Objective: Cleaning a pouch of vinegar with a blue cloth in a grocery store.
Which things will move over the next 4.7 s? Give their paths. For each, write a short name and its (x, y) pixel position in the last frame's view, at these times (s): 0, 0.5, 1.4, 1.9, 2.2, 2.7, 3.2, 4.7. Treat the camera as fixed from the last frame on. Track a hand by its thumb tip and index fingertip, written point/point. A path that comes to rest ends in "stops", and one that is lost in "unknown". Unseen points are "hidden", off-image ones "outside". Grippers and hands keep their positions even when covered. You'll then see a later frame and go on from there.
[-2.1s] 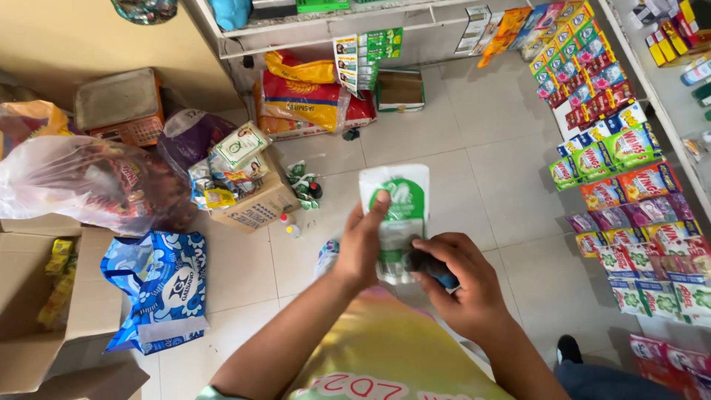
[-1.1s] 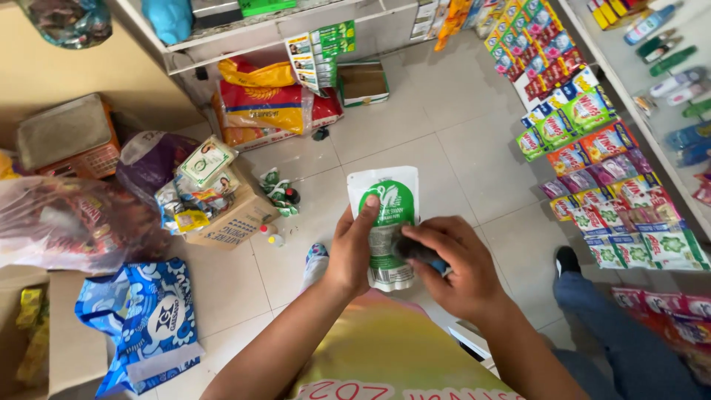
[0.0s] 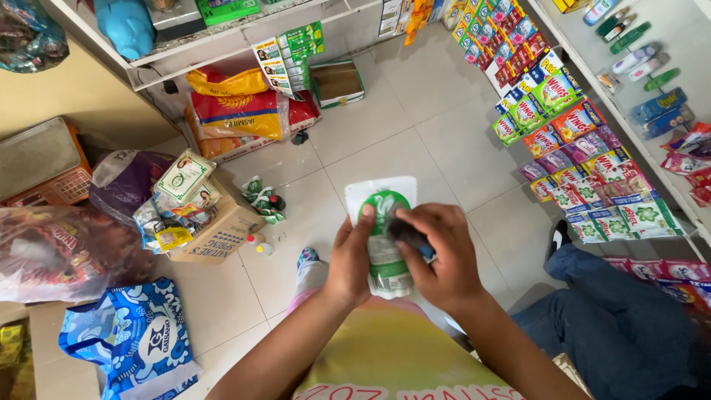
green and white vinegar pouch: (384, 236) (393, 242) (392, 243) (387, 247) (398, 257) (393, 272) (398, 276) (394, 255)
blue cloth: (410, 237) (411, 228) (415, 202) (415, 208) (394, 220) (386, 237) (388, 234) (414, 220)
left hand: (368, 210)/(389, 206) (370, 212)/(391, 209) (364, 211)/(389, 190) (357, 210)/(389, 191) (410, 265)/(413, 237) (402, 263)/(408, 235) (406, 266)/(415, 249) (391, 263)/(406, 226)
right hand: (404, 241)/(404, 211) (413, 235)/(404, 208) (420, 212)/(411, 185) (422, 220)/(408, 193) (405, 227)/(391, 202) (399, 242)/(380, 220) (404, 241)/(383, 217) (422, 230)/(406, 203)

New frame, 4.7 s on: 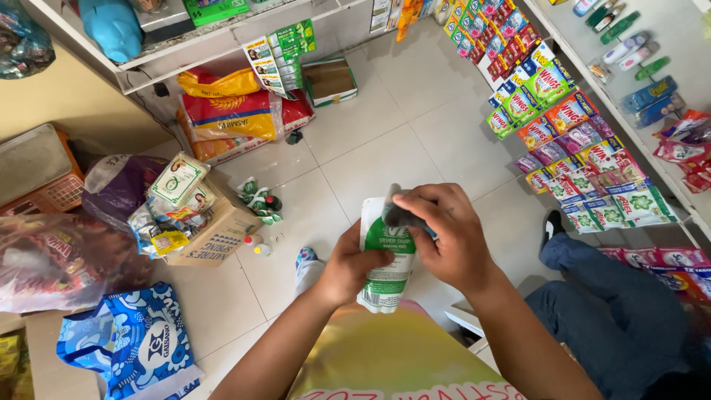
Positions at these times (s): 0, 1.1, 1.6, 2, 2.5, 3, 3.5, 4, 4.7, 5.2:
green and white vinegar pouch: (388, 251) (392, 253) (394, 266) (394, 255) (391, 255) (380, 239) (345, 211) (366, 210) (370, 206) (373, 208)
blue cloth: (405, 216) (404, 224) (392, 234) (398, 224) (392, 233) (390, 233) (393, 273) (398, 264) (408, 256) (409, 253)
left hand: (385, 259)/(399, 222) (391, 260)/(403, 226) (400, 261)/(410, 236) (396, 260)/(409, 201) (390, 259)/(402, 196) (368, 239)/(380, 187) (331, 192)/(350, 176) (347, 197)/(386, 179) (380, 214)/(389, 181) (386, 221)/(393, 183)
right hand: (414, 226)/(397, 198) (415, 234)/(399, 209) (404, 238)/(387, 217) (411, 234)/(395, 208) (406, 242)/(386, 218) (402, 246)/(386, 216) (393, 284)/(380, 253) (405, 260)/(391, 243) (402, 259)/(396, 229) (402, 255)/(402, 228)

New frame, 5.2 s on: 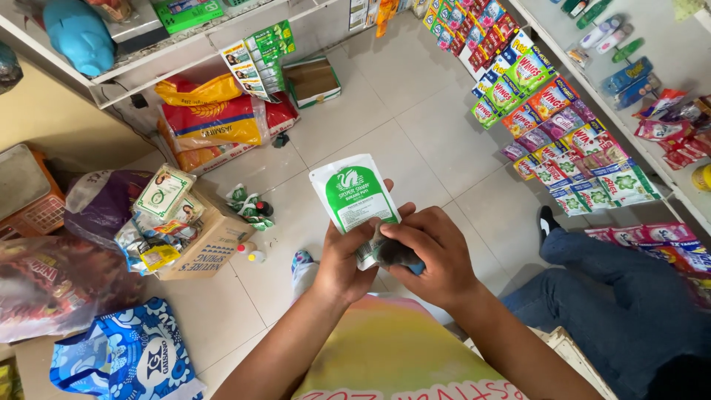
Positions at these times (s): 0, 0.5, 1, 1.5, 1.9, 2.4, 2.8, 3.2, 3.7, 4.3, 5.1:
green and white vinegar pouch: (358, 209) (353, 205) (352, 207) (361, 208) (352, 207) (342, 206) (339, 203) (332, 200) (338, 203) (329, 197) (339, 201)
blue cloth: (396, 252) (399, 248) (399, 254) (369, 294) (408, 263) (396, 261) (374, 271) (406, 246) (379, 261) (375, 261) (382, 254)
left hand: (371, 221)/(376, 183) (372, 224)/(373, 178) (373, 231)/(372, 182) (371, 215)/(371, 185) (353, 209)/(364, 179) (343, 203)/(353, 178) (342, 200)/(348, 171) (334, 199)/(338, 169) (333, 196)/(349, 173) (330, 196)/(343, 171) (339, 197)/(350, 175)
right hand: (390, 254)/(387, 227) (396, 249)/(390, 224) (400, 258)/(386, 230) (372, 295)/(351, 270) (409, 265)/(389, 242) (396, 264)/(382, 236) (366, 279)/(364, 245) (387, 255)/(393, 223) (374, 267)/(376, 240) (378, 269)/(370, 239) (386, 252)/(377, 236)

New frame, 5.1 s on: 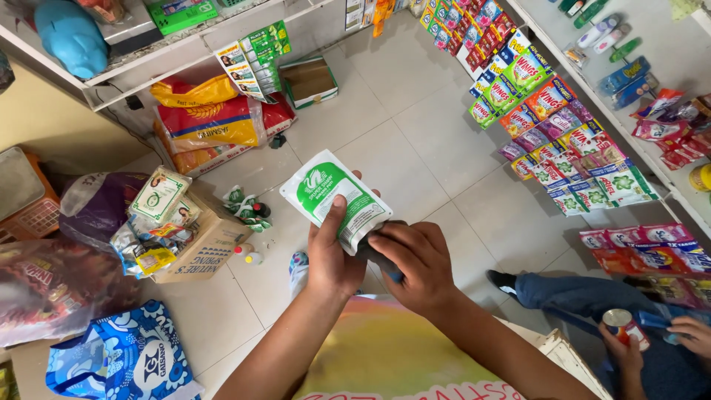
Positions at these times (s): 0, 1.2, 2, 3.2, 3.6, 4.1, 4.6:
green and white vinegar pouch: (338, 201) (335, 194) (322, 197) (359, 215) (346, 208) (360, 213) (348, 208)
blue cloth: (381, 254) (367, 271) (389, 276) (397, 190) (382, 241) (410, 182) (382, 243)
left hand: (338, 198)/(349, 175) (339, 194)/(350, 170) (331, 200)/(339, 174) (366, 240)/(368, 200) (346, 236)/(360, 187) (358, 241)/(371, 200) (327, 200)/(357, 189)
right hand: (385, 252)/(376, 236) (373, 283)/(361, 251) (389, 276)/(376, 243) (392, 193)/(391, 164) (386, 252)/(370, 219) (396, 189)/(405, 159) (384, 244)/(368, 223)

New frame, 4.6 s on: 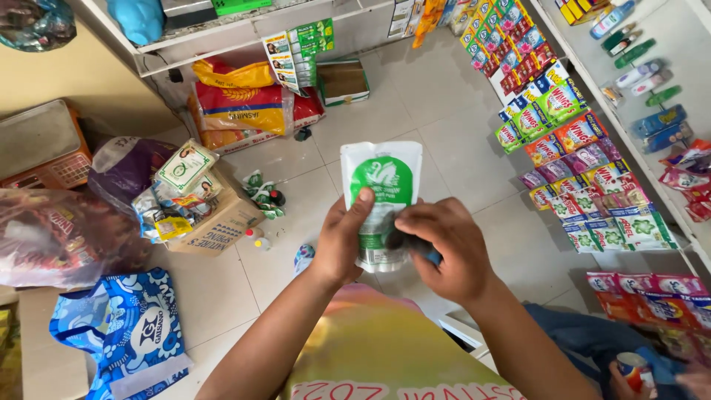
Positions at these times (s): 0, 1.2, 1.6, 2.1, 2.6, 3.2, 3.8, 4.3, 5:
green and white vinegar pouch: (381, 204) (350, 200) (349, 225) (356, 216) (377, 192) (401, 185) (381, 200) (351, 199) (346, 192)
blue cloth: (412, 243) (375, 246) (379, 207) (414, 218) (408, 195) (429, 188) (412, 182) (378, 229) (418, 205)
left hand: (363, 193)/(390, 187) (338, 186)/(360, 185) (338, 205)/(360, 204) (344, 200)/(371, 196) (362, 172)/(383, 174) (385, 163)/(403, 163) (366, 179)/(387, 181) (333, 186)/(353, 185) (338, 182)/(347, 166)
right hand: (412, 245)/(403, 221) (379, 251)/(372, 228) (383, 209)/(378, 191) (406, 219)/(421, 197) (423, 196)/(408, 181) (446, 189)/(437, 174) (417, 189)/(409, 169) (383, 231)/(370, 212) (411, 207)/(426, 184)

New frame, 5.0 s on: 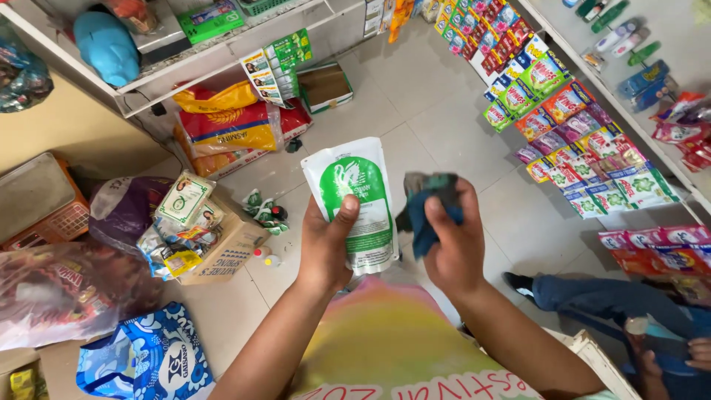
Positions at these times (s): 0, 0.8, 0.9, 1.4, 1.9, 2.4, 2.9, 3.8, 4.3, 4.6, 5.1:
green and white vinegar pouch: (355, 206) (384, 205) (379, 206) (351, 213) (356, 219) (350, 219) (376, 228) (389, 231) (381, 235) stops
blue cloth: (429, 207) (435, 215) (421, 224) (393, 269) (373, 256) (361, 228) (386, 194) (392, 188) (439, 170) (418, 187) (402, 186)
left hand: (347, 198)/(352, 179) (380, 222)/(332, 178) (380, 228)/(348, 174) (302, 198)/(362, 171) (309, 202)/(371, 178) (307, 200)/(375, 178) (331, 209)/(400, 207) (356, 214)/(408, 197) (365, 232)/(390, 183) (370, 247)/(390, 185) (369, 261)/(396, 195)
right hand: (422, 211)/(433, 185) (403, 231)/(426, 197) (390, 242)/(415, 205) (389, 286)/(384, 254) (365, 275)/(358, 226) (361, 265)/(359, 223) (384, 209)/(381, 178) (407, 199)/(397, 175) (448, 183)/(444, 160) (430, 197)/(424, 175) (421, 198)/(407, 179)

